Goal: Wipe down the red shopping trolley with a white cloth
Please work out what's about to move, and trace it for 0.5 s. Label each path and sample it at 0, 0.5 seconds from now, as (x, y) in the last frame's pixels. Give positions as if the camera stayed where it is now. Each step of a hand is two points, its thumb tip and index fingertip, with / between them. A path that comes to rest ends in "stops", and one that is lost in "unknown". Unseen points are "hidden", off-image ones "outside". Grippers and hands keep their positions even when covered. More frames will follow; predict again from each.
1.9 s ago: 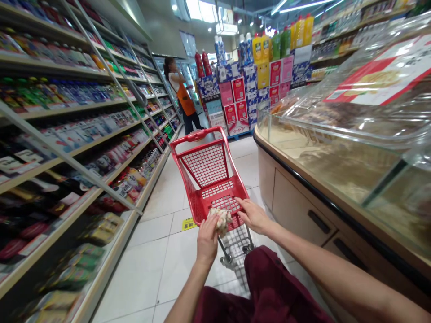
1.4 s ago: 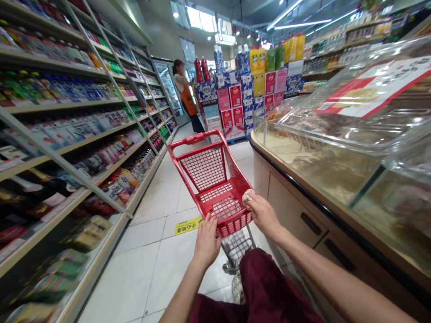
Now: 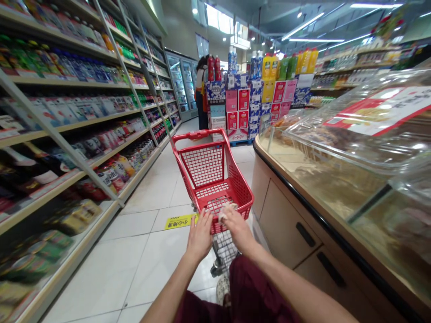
white cloth: (227, 212) (245, 221)
right hand: (234, 219)/(226, 214) (248, 231)/(239, 223)

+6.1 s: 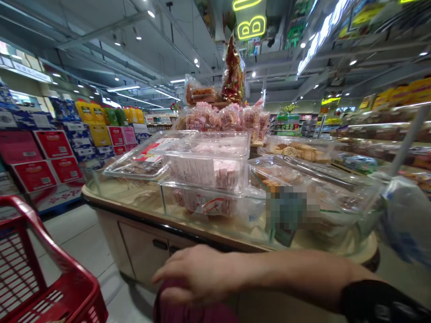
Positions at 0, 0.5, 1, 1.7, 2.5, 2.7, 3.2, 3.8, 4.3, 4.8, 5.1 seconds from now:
white cloth: hidden (56, 302) outside outside outside outside outside outside outside outside outside
right hand: (166, 297)/(152, 280) (63, 303)/(42, 288) outside outside outside outside outside outside outside outside outside

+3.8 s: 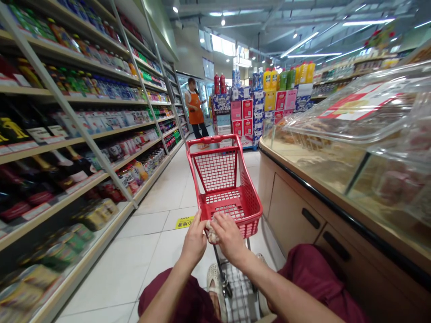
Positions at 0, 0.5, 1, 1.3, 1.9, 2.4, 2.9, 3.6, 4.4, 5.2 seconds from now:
white cloth: (211, 232) (225, 226) (255, 250) (249, 237) (213, 232) (247, 233) (255, 231) (255, 234) (238, 222) (234, 240)
left hand: (200, 234)/(211, 222) (201, 233)/(211, 224) (200, 234)/(211, 224) (201, 234)/(211, 225) (201, 234)/(211, 224) (198, 235)/(210, 224) (204, 235)/(212, 224) (214, 236)/(221, 221) (212, 238)/(220, 220) (204, 238)/(213, 215)
right hand: (228, 231)/(217, 221) (238, 228)/(226, 218) (258, 241)/(250, 239) (254, 235)/(247, 236) (221, 244)/(215, 242) (251, 235)/(245, 237) (263, 233)/(255, 232) (263, 234)/(255, 233) (245, 237)/(239, 236) (239, 237)/(233, 239)

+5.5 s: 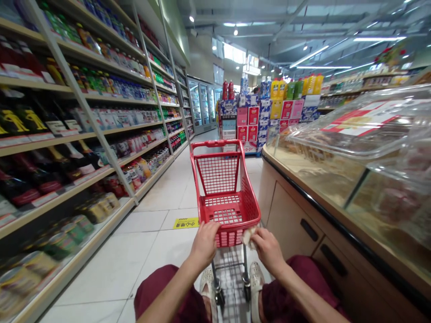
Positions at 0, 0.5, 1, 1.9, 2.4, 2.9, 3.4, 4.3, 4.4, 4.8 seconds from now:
red shopping trolley: (224, 192) (225, 192) (223, 192) (223, 192) (222, 192) (222, 192) (222, 192) (226, 188) (225, 184) (231, 179)
white cloth: (248, 236) (254, 230) (231, 227) (246, 224) (244, 224) (228, 232) (222, 232) (232, 222) (225, 218) (229, 211)
left hand: (209, 239)/(220, 225) (210, 239)/(220, 225) (201, 237)/(211, 220) (202, 239)/(211, 222) (201, 242)/(211, 221) (201, 243)/(211, 222) (201, 244)/(211, 221) (228, 227)/(232, 220) (223, 223)/(226, 216) (229, 215)/(230, 209)
right hand: (255, 239)/(249, 240) (264, 236)/(256, 230) (244, 230)/(233, 223) (249, 229)/(239, 218) (249, 230)/(238, 219) (237, 231)/(228, 221) (235, 232)/(227, 221) (243, 226)/(239, 212) (239, 224)/(237, 209) (239, 212)/(242, 199)

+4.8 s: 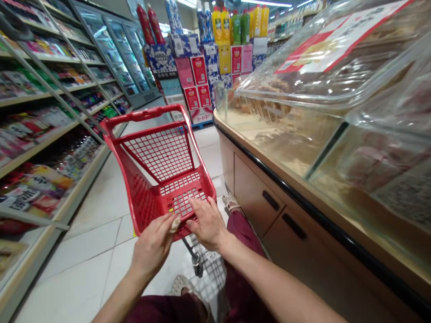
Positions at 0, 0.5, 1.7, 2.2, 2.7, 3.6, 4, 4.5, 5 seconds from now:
red shopping trolley: (165, 177) (167, 174) (157, 179) (156, 177) (146, 191) (133, 204) (138, 200) (143, 199) (144, 201)
white cloth: (175, 223) (183, 216) hidden (166, 222) (195, 216) (140, 208) (129, 206) (123, 207) (127, 206)
left hand: (175, 231)/(177, 218) (178, 224)/(180, 213) (190, 217)/(192, 205) (163, 224)/(168, 221) (190, 224)/(196, 213) (122, 221)/(133, 206) (106, 219)/(119, 204) (104, 220)/(119, 204) (114, 216)/(125, 202)
right hand: (186, 224)/(188, 201) (192, 216)/(195, 192) (197, 217)/(194, 200) (199, 213)/(198, 194) (205, 206)/(201, 201) (185, 206)/(183, 194) (197, 198)/(198, 195) (205, 189)/(206, 192) (210, 188)/(210, 190)

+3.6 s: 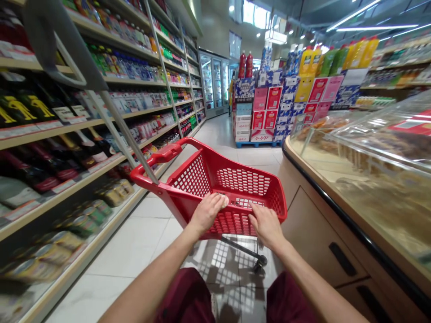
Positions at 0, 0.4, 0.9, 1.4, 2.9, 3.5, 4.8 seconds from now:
white cloth: (223, 201) (217, 196) (216, 195) (218, 196) (281, 204) (300, 200) (286, 205)
left hand: (211, 204)/(219, 197) (204, 198)/(211, 192) (206, 199)/(213, 192) (211, 199)/(217, 193) (221, 199)/(220, 198) (224, 200)/(223, 200) (226, 200)/(225, 201)
right hand: (252, 214)/(251, 204) (263, 213)/(262, 210) (272, 209)/(269, 211) (277, 210)/(274, 211) (288, 208)/(279, 197) (304, 206)/(297, 196) (287, 215)/(278, 199)

